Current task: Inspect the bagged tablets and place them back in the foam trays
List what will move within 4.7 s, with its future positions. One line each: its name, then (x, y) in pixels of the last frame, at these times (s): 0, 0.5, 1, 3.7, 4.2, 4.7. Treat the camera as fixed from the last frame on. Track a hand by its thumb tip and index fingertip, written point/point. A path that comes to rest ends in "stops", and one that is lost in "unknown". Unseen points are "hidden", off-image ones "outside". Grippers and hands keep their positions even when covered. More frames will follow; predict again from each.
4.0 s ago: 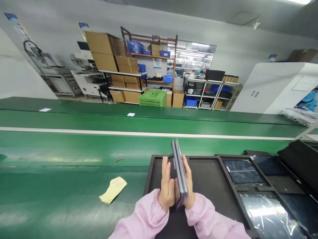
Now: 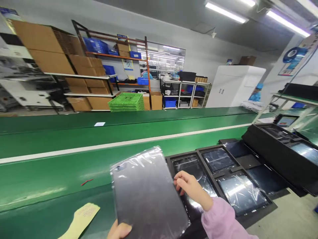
dark gray tablet in clear plastic bag: hidden (164, 190) (160, 189) (150, 202) stops

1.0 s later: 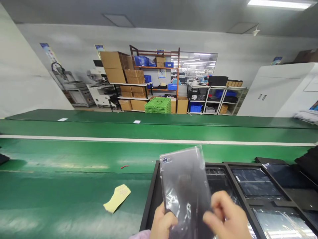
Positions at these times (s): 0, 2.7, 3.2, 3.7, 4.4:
dark gray tablet in clear plastic bag: (185, 194) (172, 203) stops
right hand: (203, 209)/(205, 203) (296, 233)/outside (190, 182)/(192, 171) (189, 176)/(188, 170) (186, 181)/(185, 174)

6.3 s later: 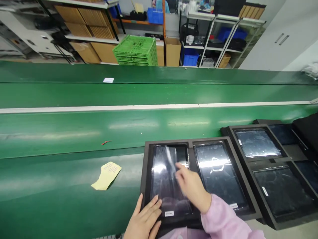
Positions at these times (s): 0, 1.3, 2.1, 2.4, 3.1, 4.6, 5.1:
dark gray tablet in clear plastic bag: (170, 181) (178, 226) (180, 226) (194, 227) (169, 182) (173, 183) (173, 183)
left hand: (157, 218)/(163, 211) outside/(156, 238) (157, 202)/(161, 190) (174, 199)/(186, 191) (163, 182)/(157, 170) (179, 169)/(177, 175) (214, 214)/(218, 215)
right hand: (179, 176)/(173, 170) (198, 227)/(198, 212) outside/(196, 212) (230, 238)/(210, 166) (229, 150)/(225, 144) (264, 172)/(259, 167) (233, 171)/(225, 162)

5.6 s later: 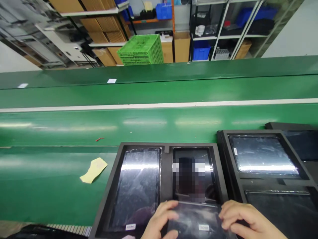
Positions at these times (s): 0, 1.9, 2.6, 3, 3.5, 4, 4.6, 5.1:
dark gray tablet in clear plastic bag: (137, 191) (137, 196) (132, 237) (133, 238) (130, 232) (137, 232) (149, 180) (146, 193)
dark gray tablet in clear plastic bag: (195, 189) (126, 193) outside outside outside (120, 238) (144, 171) (145, 197)
left hand: (174, 229)/(177, 216) outside/(60, 215) outside outside outside outside (98, 197)/(114, 182) (125, 163)/(130, 147)

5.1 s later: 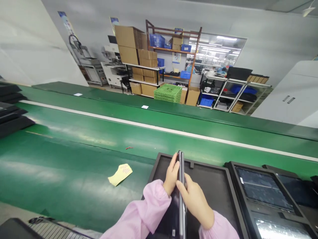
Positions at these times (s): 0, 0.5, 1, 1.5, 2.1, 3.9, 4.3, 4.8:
dark gray tablet in clear plastic bag: (179, 196) (174, 187) (173, 182) (173, 183) (172, 197) (173, 220) (184, 206) (185, 191)
dark gray tablet in clear plastic bag: (183, 195) (178, 187) (176, 182) (176, 183) (177, 196) (178, 220) (190, 208) (190, 189)
right hand: (179, 180)/(179, 175) (177, 157)/(177, 153) (176, 156)/(176, 153) (176, 160)/(177, 154) (176, 165)/(177, 152) (183, 202)/(181, 184) (189, 163)/(185, 157) (183, 153)/(182, 149)

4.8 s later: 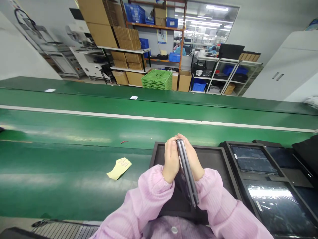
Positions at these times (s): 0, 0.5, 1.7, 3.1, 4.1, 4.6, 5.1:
dark gray tablet in clear plastic bag: (185, 174) (186, 166) (187, 165) (181, 166) (167, 161) (163, 155) (190, 181)
dark gray tablet in clear plastic bag: (190, 172) (192, 164) (198, 161) (191, 164) (172, 153) (166, 149) hidden
left hand: (172, 141)/(177, 140) (172, 138)/(179, 140) (177, 143)/(179, 145) (173, 142)/(177, 143) (161, 154)/(169, 146) (166, 157)/(162, 157) (164, 169)/(168, 176)
right hand: (180, 139)/(178, 135) (179, 136)/(179, 134) (198, 173)/(194, 170) (192, 171)/(189, 176) unknown

